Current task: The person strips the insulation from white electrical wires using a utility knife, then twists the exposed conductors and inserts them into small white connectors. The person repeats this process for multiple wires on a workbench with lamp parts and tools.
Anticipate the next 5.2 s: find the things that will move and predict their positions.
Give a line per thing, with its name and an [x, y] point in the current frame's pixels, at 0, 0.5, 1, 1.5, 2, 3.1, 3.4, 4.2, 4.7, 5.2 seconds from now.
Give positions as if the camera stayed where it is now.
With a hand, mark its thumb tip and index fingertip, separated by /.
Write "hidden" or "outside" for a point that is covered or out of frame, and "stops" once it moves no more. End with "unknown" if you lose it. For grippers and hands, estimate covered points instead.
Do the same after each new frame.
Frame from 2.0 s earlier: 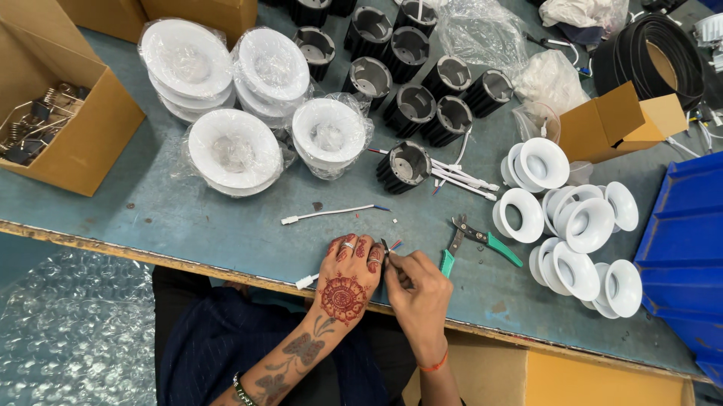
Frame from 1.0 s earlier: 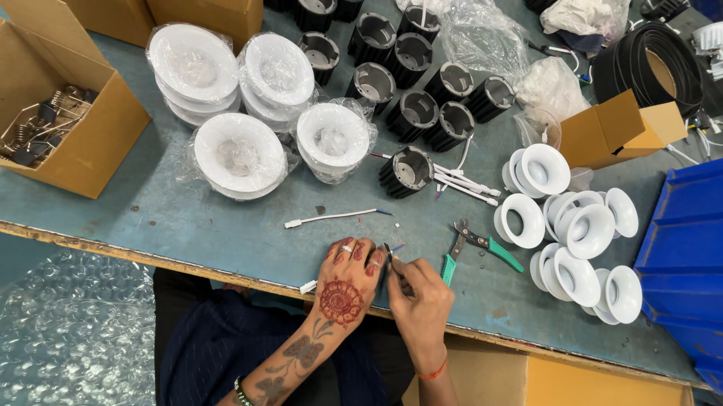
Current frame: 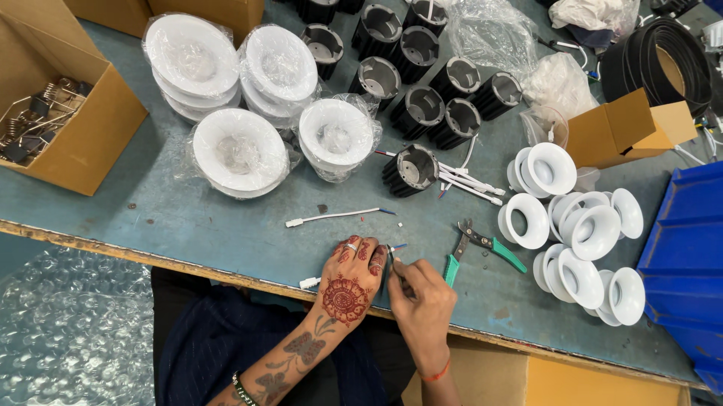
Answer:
green utility knife: [394, 265] [421, 263] [418, 254] [429, 265] stops
white wire with connector: [352, 265] [352, 266] [385, 270] [403, 317] [408, 353] [399, 329] [409, 348] [410, 343] [407, 348] [406, 350]
left hand: [376, 268]/[381, 247] [374, 267]/[382, 249] [380, 271]/[384, 264] [389, 320]/[401, 315] [395, 352]/[388, 338] [386, 335]/[397, 318] [394, 351]/[410, 337] [389, 350]/[410, 334] [386, 341]/[360, 345] [386, 340]/[357, 340]
right hand: [394, 270]/[396, 265] [422, 270]/[425, 262] [412, 280]/[419, 266] [403, 324]/[414, 295] [404, 352]/[416, 334] [420, 325]/[426, 314] [416, 329]/[415, 319] [401, 351]/[421, 323] [402, 350]/[413, 329] [404, 351]/[416, 339]

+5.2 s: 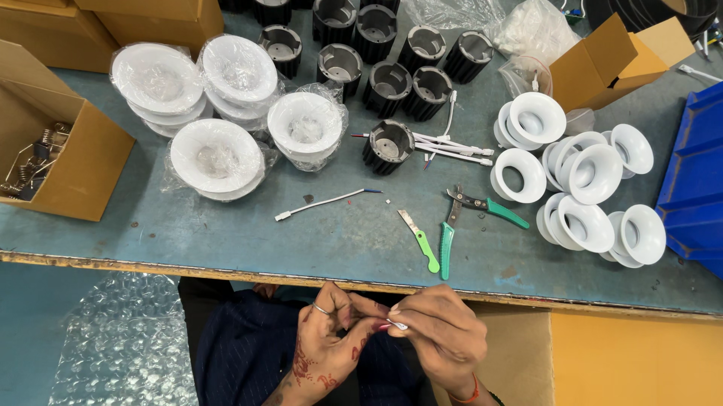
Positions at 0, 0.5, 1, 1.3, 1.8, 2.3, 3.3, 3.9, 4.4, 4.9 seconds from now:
white wire with connector: [394, 324] [393, 323] [384, 314] [391, 314] [404, 325] [388, 312] [385, 325] [378, 367] [145, 310] [322, 206]
left hand: [378, 318]/[347, 320] [378, 320]/[363, 313] [366, 338]/[379, 320] [366, 337]/[380, 317] [389, 330]/[398, 321] [377, 321]/[384, 309] [351, 341]/[377, 318] [349, 374]/[361, 355] [187, 320]/[191, 296] [336, 216]/[347, 201]
right hand: [390, 324]/[397, 311] [394, 327]/[404, 308] [409, 315]/[400, 300] [410, 310]/[406, 300] [421, 318]/[420, 309] [403, 319]/[402, 300] [405, 322]/[400, 310] [391, 379]/[389, 363] [442, 357]/[433, 352] [421, 226]/[417, 209]

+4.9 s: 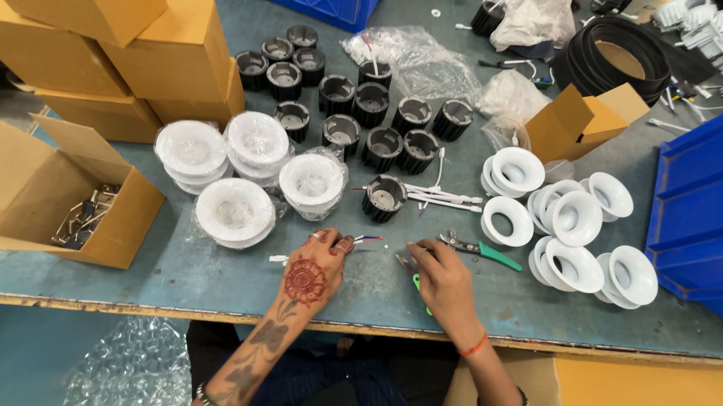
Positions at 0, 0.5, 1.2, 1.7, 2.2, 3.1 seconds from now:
green utility knife: [415, 277] [415, 277] [415, 277] [413, 278] [412, 278] [394, 293]
white wire with connector: hidden hidden [442, 196] [402, 258] [352, 289] [343, 291]
left hand: [340, 255]/[349, 242] [341, 245]/[344, 235] [336, 242]/[336, 230] [393, 278]/[397, 258] [357, 293]/[361, 279] [368, 288]/[373, 278]
right hand: [418, 262]/[412, 246] [450, 224]/[447, 211] [459, 196]/[457, 190] [402, 270]/[399, 263] [417, 283]/[422, 277] [390, 289]/[392, 280]

